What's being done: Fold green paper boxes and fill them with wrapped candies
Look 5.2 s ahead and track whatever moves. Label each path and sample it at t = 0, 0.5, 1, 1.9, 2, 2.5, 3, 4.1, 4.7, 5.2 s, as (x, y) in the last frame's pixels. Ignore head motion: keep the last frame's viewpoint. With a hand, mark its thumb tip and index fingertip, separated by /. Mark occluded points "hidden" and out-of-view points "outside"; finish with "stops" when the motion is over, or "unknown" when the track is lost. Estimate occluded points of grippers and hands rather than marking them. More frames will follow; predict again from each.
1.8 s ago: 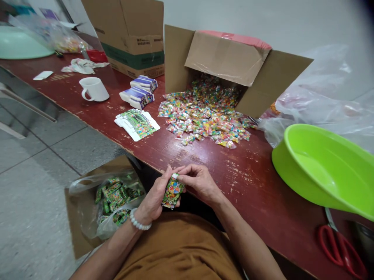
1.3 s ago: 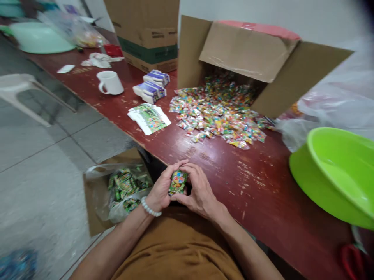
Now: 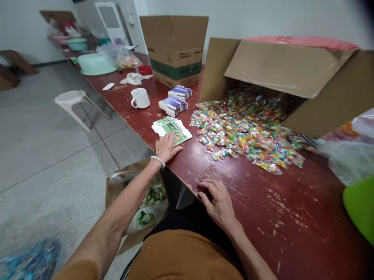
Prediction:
green paper box: (176, 131) (176, 132) (187, 156) (202, 213) (207, 204) (216, 208) (215, 220) (206, 216) (172, 223) (192, 207)
wrapped candy packet: hidden hidden hidden hidden hidden hidden hidden hidden (220, 153) (197, 191)
left hand: (182, 147)/(176, 136) (180, 143)/(175, 137) (189, 155)/(181, 153) (216, 216)/(212, 206) (218, 212)/(214, 204) (214, 199)/(209, 183) (215, 196)/(205, 182) (206, 187)/(210, 183) (170, 226)/(175, 212) (199, 210)/(202, 193)
right hand: (202, 192)/(199, 186) (202, 192)/(199, 187) (210, 184)/(215, 170) (205, 200)/(201, 192) (210, 194)/(208, 195) (220, 190)/(217, 185) (219, 192)/(218, 193) (209, 199)/(205, 196) (222, 159)/(216, 156) (201, 184)/(200, 182)

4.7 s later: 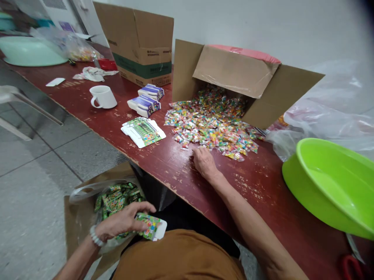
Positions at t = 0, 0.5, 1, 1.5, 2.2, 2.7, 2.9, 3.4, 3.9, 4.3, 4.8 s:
green paper box: (150, 227) (168, 202) (175, 199) (170, 204) (168, 202) hidden hidden hidden hidden hidden hidden
green paper box: hidden hidden hidden hidden hidden (147, 133) (147, 133) (147, 133) (147, 133) (176, 191) (180, 197)
wrapped candy packet: (195, 149) (174, 188) hidden hidden hidden hidden hidden hidden hidden hidden hidden
left hand: (150, 230)/(154, 215) (176, 206)/(179, 190) (179, 185)/(185, 185) (172, 177)/(182, 181) (174, 180)/(181, 175) (113, 182)/(113, 178) (134, 154)/(133, 147) (151, 139)/(146, 137) (154, 139)/(146, 137) (178, 200)/(188, 196) (184, 200)/(197, 191)
right hand: (196, 155)/(191, 153) (177, 181)/(176, 180) (184, 183)/(181, 175) (180, 188)/(174, 192) (169, 204)/(169, 189) (191, 180)/(191, 174) (190, 180)/(188, 179) (191, 179)/(188, 179) (190, 178)/(188, 177) (185, 175)/(183, 172) (187, 188)/(190, 173)

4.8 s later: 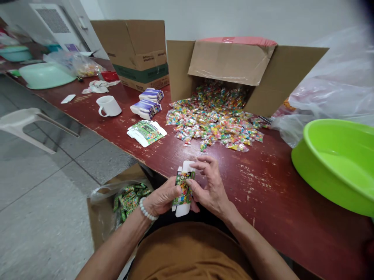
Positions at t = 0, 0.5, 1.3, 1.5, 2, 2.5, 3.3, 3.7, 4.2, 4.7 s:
green paper box: (183, 189) (179, 181) (186, 178) (191, 181) (188, 187) (184, 191) (184, 191) (182, 186) (177, 172) (191, 184)
green paper box: hidden (191, 192) (207, 191) stops
wrapped candy packet: hidden hidden (203, 145) (203, 145) (203, 145) (203, 145) (203, 145) (202, 145) (205, 153) (197, 165)
left hand: (183, 189)/(199, 182) (174, 173)/(192, 181) (197, 180)/(197, 180) (193, 179)/(181, 163) (188, 177)/(189, 173) (186, 170)/(197, 174) (187, 169)/(196, 169) (186, 179)/(186, 175) (174, 169)/(167, 166) (194, 193)/(194, 179)
right hand: (188, 180)/(190, 166) (201, 177)/(206, 179) (194, 171)/(193, 175) (196, 168)/(197, 163) (192, 171)/(196, 172) (193, 175)/(192, 176) (190, 178)/(190, 182) (199, 150)/(199, 143) (209, 152)/(205, 147) (193, 154)/(195, 153)

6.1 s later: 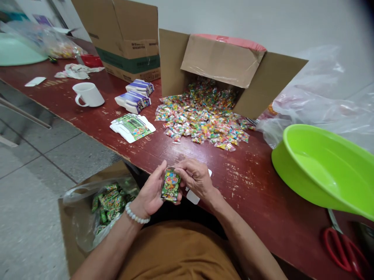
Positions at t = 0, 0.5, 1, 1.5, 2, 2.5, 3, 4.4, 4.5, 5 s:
green paper box: (195, 193) (195, 193) (195, 193) (198, 183) (198, 191) (200, 204) (188, 206) (200, 195) (194, 198) (183, 188)
left hand: (170, 160)/(186, 168) (170, 160)/(185, 163) (165, 163)/(175, 163) (125, 189)/(120, 180) (194, 191)/(191, 184) (191, 195)/(186, 194) (184, 199)/(181, 199) (193, 208)/(193, 197) (194, 209)/(193, 198) (195, 192)/(189, 189)
right hand: (176, 170)/(173, 172) (175, 168)/(174, 171) (165, 196)/(164, 169) (196, 195)/(202, 173) (203, 182)/(203, 180) (196, 192)/(197, 179) (183, 190)/(187, 181) (195, 208)/(187, 197) (195, 210)/(185, 200) (188, 183)/(185, 173)

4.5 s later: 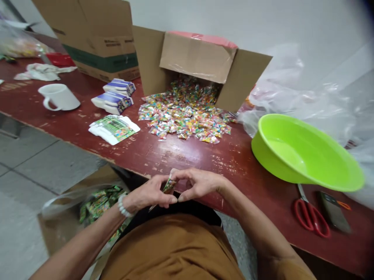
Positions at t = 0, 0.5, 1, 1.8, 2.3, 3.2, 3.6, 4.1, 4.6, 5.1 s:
green paper box: (168, 185) (162, 177) (166, 175) (158, 186) (158, 184) (154, 170) (144, 182) (157, 189) stops
wrapped candy packet: hidden hidden hidden hidden hidden (203, 141) (198, 142) (166, 171) hidden hidden
left hand: (179, 200)/(180, 191) (179, 184)/(174, 183) (168, 175)/(157, 161) (162, 171)/(161, 166) (157, 161)/(171, 161) (159, 166)/(153, 158) (149, 183)/(143, 182) (164, 192)/(168, 178) (164, 186)/(168, 176) (158, 172)/(167, 175)
right hand: (180, 200)/(170, 193) (173, 176)/(170, 168) (171, 167)/(173, 160) (166, 170)/(167, 171) (163, 168)/(166, 169) (203, 142)/(202, 139) (196, 147)/(193, 140) (168, 168)/(166, 164) (169, 173)/(166, 175) (169, 170)/(167, 169)

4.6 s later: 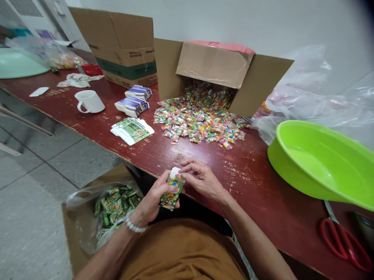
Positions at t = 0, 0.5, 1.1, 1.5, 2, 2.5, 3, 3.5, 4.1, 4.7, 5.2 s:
green paper box: hidden hidden hidden hidden (136, 130) (136, 130) (136, 130) (136, 129) (168, 158) (169, 183) (171, 184)
green paper box: hidden hidden hidden hidden hidden hidden hidden hidden (162, 150) (173, 155) (173, 155)
left hand: (177, 187)/(180, 178) (172, 173)/(180, 177) (166, 167)/(181, 167) (171, 171)/(180, 167) (112, 183)/(110, 176) (137, 135)/(131, 132) (139, 135)/(133, 135) (140, 136)/(133, 132) (164, 153)/(158, 158) (174, 187)/(185, 186) (171, 189)/(185, 186)
right hand: (182, 175)/(179, 176) (183, 172)/(181, 171) (174, 178)/(174, 181) (169, 187)/(169, 181) (178, 164)/(177, 159) (180, 165)/(177, 164) (179, 165)/(176, 165) (179, 165)/(175, 165) (174, 154)/(177, 148) (173, 165)/(172, 166) (170, 181)/(175, 154)

